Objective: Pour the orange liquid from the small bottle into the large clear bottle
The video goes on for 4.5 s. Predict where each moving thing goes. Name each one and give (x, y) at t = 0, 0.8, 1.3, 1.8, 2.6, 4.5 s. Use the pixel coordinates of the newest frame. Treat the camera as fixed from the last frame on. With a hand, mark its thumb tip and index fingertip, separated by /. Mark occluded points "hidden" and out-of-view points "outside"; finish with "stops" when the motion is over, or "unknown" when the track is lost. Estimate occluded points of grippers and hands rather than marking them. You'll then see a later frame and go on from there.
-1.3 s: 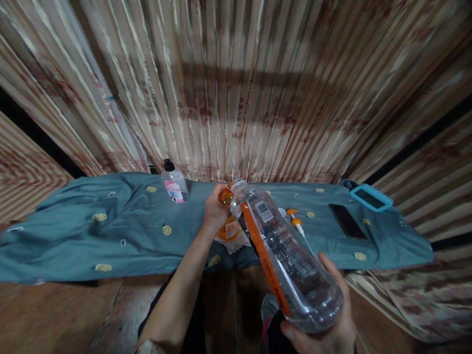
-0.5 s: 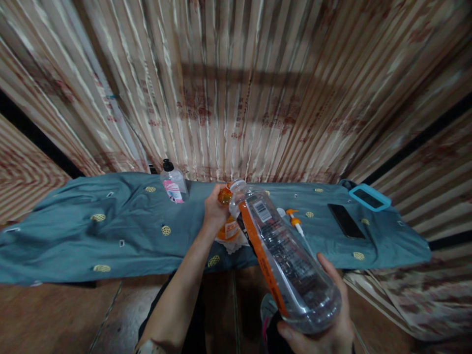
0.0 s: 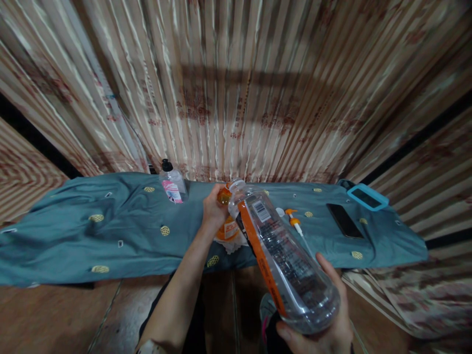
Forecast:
large clear bottle with orange label: (282, 260) (282, 259) (279, 259) (279, 259) (277, 251) (278, 251)
right hand: (278, 316)/(320, 257) (278, 313)/(320, 258) (274, 312)/(318, 259) (274, 310)/(316, 259) (276, 295)/(314, 252) (277, 302)/(314, 252)

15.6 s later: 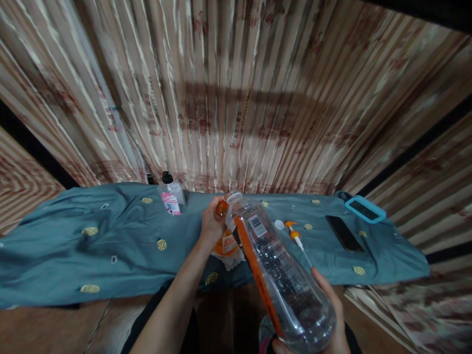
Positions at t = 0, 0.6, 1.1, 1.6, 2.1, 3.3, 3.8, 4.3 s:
right hand: (275, 329)/(317, 274) (275, 328)/(318, 275) (276, 332)/(322, 271) (277, 331)/(327, 274) (274, 335)/(326, 274) (278, 329)/(324, 270) (278, 331)/(324, 271) (277, 333)/(328, 271)

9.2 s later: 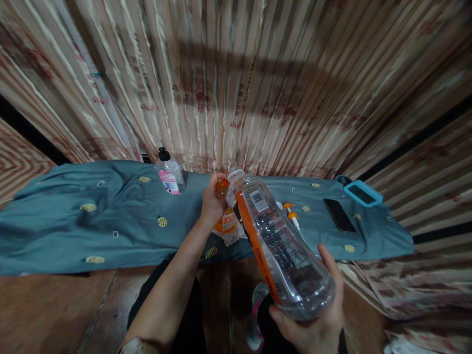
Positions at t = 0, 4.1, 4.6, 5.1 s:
right hand: (268, 298)/(326, 250) (260, 295)/(317, 253) stops

